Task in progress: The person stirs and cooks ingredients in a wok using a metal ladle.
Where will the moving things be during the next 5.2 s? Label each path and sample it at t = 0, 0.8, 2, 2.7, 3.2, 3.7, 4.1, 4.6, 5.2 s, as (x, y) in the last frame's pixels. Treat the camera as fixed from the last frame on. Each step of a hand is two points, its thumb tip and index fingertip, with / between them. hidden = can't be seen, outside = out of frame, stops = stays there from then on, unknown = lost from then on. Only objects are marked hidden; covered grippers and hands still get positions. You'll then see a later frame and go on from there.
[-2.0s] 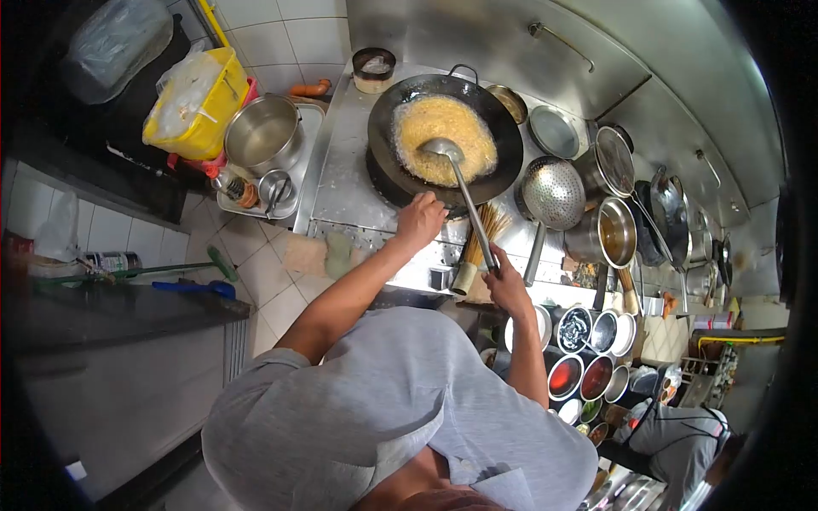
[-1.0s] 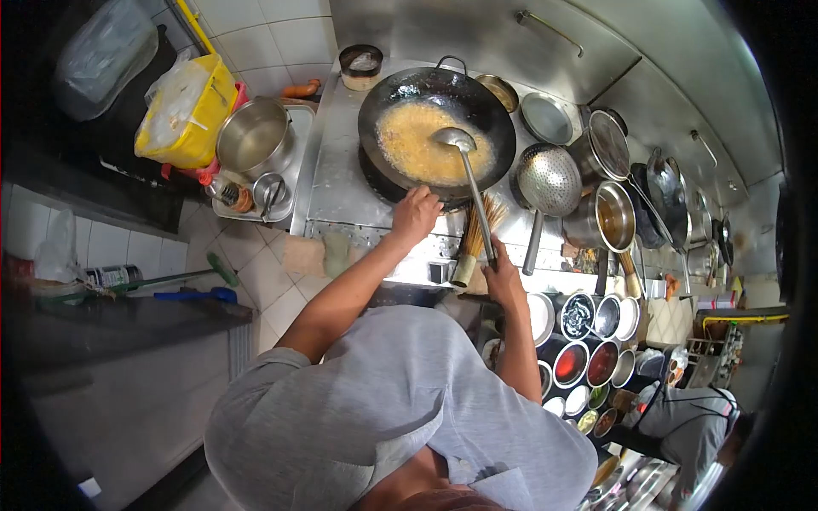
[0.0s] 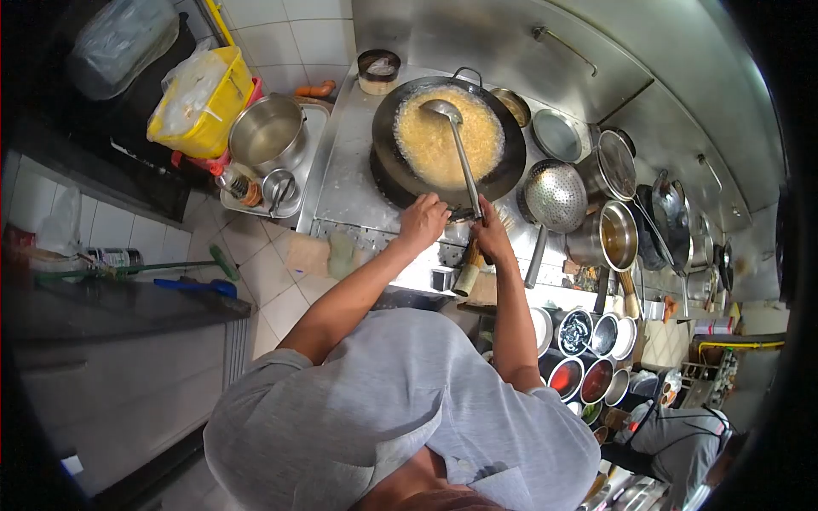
long metal ladle: (461, 156) (482, 211) (476, 198) (462, 176) (475, 170) (479, 218) (460, 180) (471, 164) (477, 220)
right hand: (472, 224)/(480, 196) (491, 292)/(502, 262) (482, 276)/(493, 246) (474, 245)/(478, 222) (485, 237)/(494, 208) (489, 301)/(498, 271) (474, 258)/(481, 232) (482, 232)/(490, 201) (486, 305)/(495, 275)

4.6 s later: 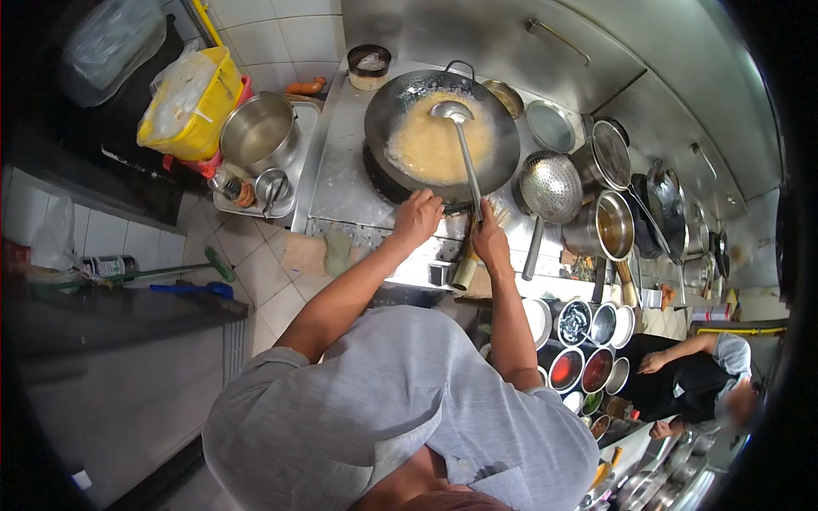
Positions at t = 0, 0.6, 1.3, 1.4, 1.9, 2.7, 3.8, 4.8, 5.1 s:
long metal ladle: (467, 157) (474, 214) (470, 162) (479, 165) (494, 221) (469, 175) (490, 219) (489, 198) (484, 214)
right hand: (479, 226)/(487, 194) (485, 299)/(494, 269) (467, 225)/(476, 202) (471, 225)/(476, 206) (480, 276)/(486, 271) (469, 230)/(470, 211) (489, 291)/(489, 271) (497, 273)/(509, 247) (499, 301)/(504, 279)

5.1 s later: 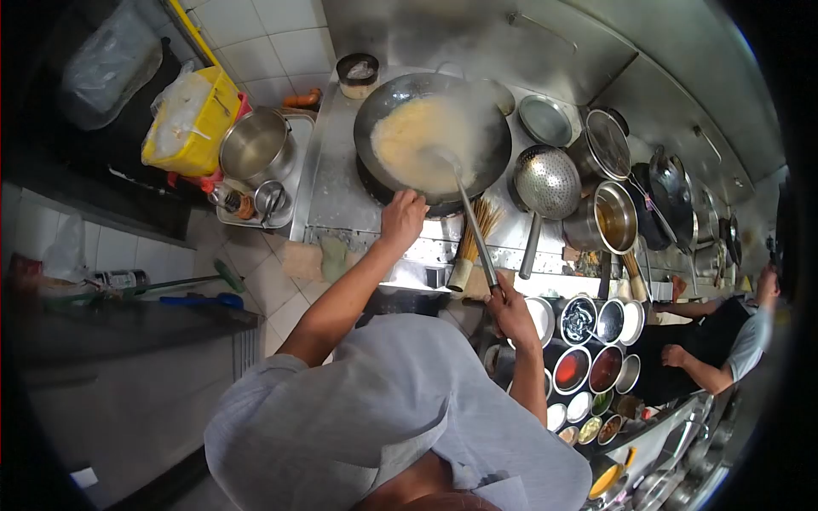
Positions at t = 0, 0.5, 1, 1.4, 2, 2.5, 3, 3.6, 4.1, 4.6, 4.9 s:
long metal ladle: (469, 212) (447, 170) (463, 167) (452, 212) (414, 187) (441, 169) (478, 215) (476, 234) (445, 170) (468, 191) (462, 218)
left hand: (427, 209)/(421, 205) (426, 217)/(420, 196) (420, 227)/(415, 198) (338, 270)/(336, 255) (301, 356)/(297, 356) (307, 341)/(303, 340) (388, 232)/(383, 226) (422, 207)/(419, 201) (400, 221)/(399, 206) (324, 285)/(324, 279) (313, 315)/(313, 312)
right hand: (487, 301)/(494, 278) (472, 247)/(475, 220) (475, 238)/(483, 207) (457, 291)/(470, 261) (430, 258)/(440, 227) (444, 225)/(450, 198) (475, 281)/(480, 247) (489, 298)/(481, 257) (453, 233)/(456, 208) (480, 262)/(486, 232) (482, 306)/(492, 274)

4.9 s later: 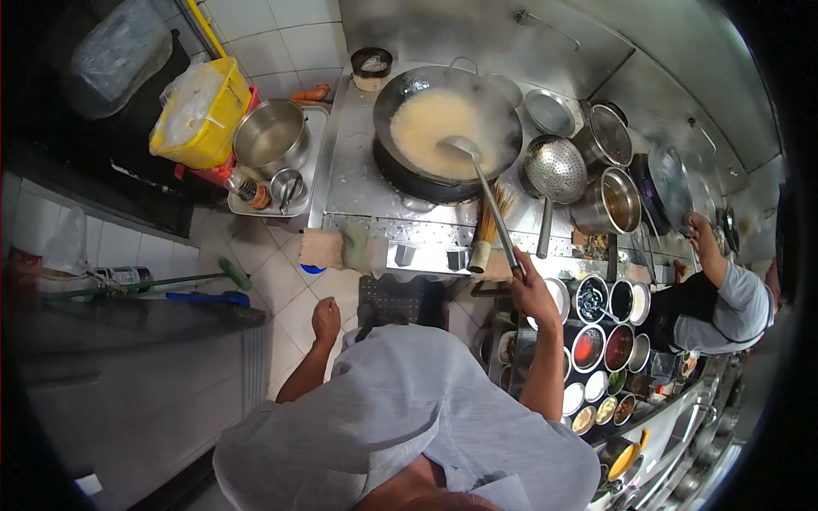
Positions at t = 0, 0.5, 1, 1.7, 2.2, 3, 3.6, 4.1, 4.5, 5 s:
long metal ladle: (488, 195) (457, 157) (484, 152) (474, 190) (463, 139) (487, 193) (464, 141) (492, 180) (492, 217) (468, 178)
left hand: (334, 302)/(333, 299) (328, 302)/(327, 298) (451, 191)/(447, 181) (446, 189)/(442, 184) (343, 276)/(344, 274) (341, 330)/(344, 335) (343, 341)/(341, 344) (355, 311)/(352, 314) (356, 303)/(354, 307) (333, 323)/(331, 326)
right hand: (511, 279)/(517, 248) (482, 224)/(484, 195) (498, 219)/(502, 189) (500, 264)/(503, 234) (476, 199)/(481, 170) (506, 272)/(511, 244) (475, 205)/(483, 178) (483, 239)/(491, 211) (484, 277)/(488, 243) (463, 215)/(473, 193)

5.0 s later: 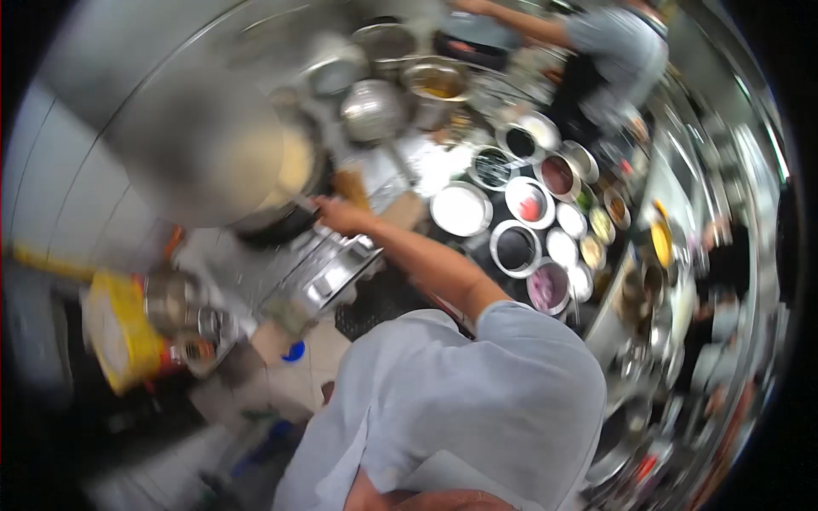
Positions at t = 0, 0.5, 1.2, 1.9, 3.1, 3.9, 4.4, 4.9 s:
long metal ladle: (294, 195) (282, 168) (285, 204) (279, 174) (263, 187) (296, 205) (274, 219) (262, 176)
left hand: (339, 379)/(340, 383) (350, 378)/(354, 381) (357, 373)/(356, 375) (364, 392)/(365, 392) (361, 384)/(358, 383) (348, 391)/(346, 390) (338, 389)/(340, 390) (361, 391)/(357, 393)
right hand: (316, 222)/(310, 199) (344, 201)/(329, 177) (357, 230)/(343, 207) (339, 205)/(325, 181) (327, 213)/(310, 191) (364, 239)/(349, 211) (345, 240)/(339, 220) (324, 204)/(312, 185)

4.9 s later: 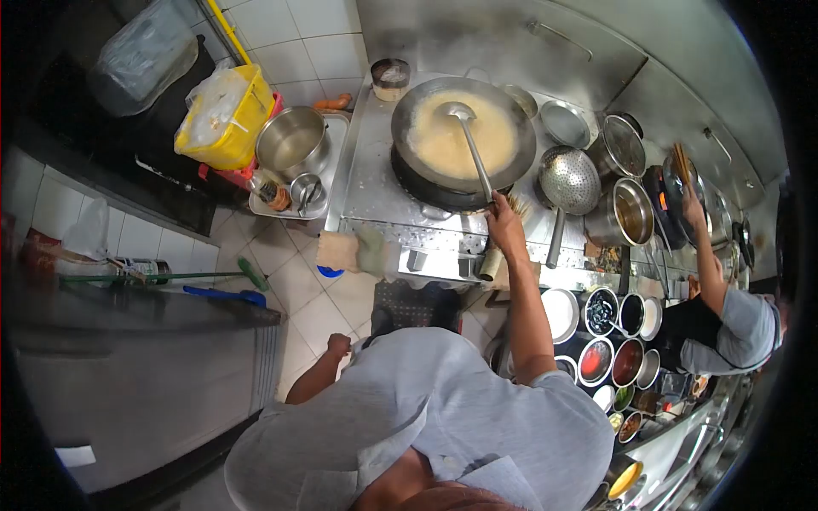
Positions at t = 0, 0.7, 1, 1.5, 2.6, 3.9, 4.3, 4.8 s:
long metal ladle: (474, 149) (490, 180) (490, 180) (490, 180) (490, 180) (487, 172) (496, 172) (512, 200)
right hand: (490, 216)/(496, 193) (673, 322)/(720, 178) (686, 274)/(710, 183) (684, 262)/(691, 226) (692, 274)/(691, 255) (496, 254)/(511, 212) (518, 247)/(525, 213) (544, 282)/(547, 251)

